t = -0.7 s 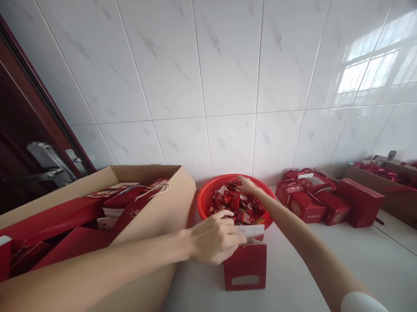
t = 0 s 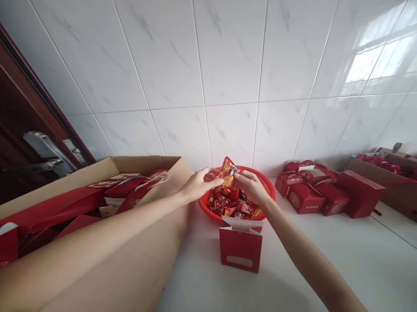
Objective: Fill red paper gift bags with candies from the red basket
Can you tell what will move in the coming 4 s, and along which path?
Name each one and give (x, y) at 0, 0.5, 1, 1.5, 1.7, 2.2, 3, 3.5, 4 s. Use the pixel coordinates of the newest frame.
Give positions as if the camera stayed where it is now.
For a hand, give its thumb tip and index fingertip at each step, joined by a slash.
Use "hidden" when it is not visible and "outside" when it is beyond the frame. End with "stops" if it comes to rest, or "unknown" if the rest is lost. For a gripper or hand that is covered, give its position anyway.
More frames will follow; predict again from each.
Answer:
red and yellow candy packet: (227, 172) (221, 173) (215, 188) (212, 184) stops
plain red candy packet: (233, 193) (233, 193) (233, 189) (232, 189) (238, 186) (242, 194) hidden hidden hidden
left hand: (224, 179)/(221, 174) (219, 173)/(217, 178) (213, 188)/(209, 192) (209, 183)/(207, 188) (210, 182)/(208, 187) (207, 182)/(212, 180) (207, 183)/(213, 176) stops
right hand: (234, 174)/(231, 177) (236, 168)/(233, 172) (239, 194)/(233, 180) (236, 187)/(237, 189) (236, 178)/(237, 183) (242, 184)/(239, 186) (227, 197)/(224, 198) (223, 200)/(223, 199) (227, 203)/(227, 199)

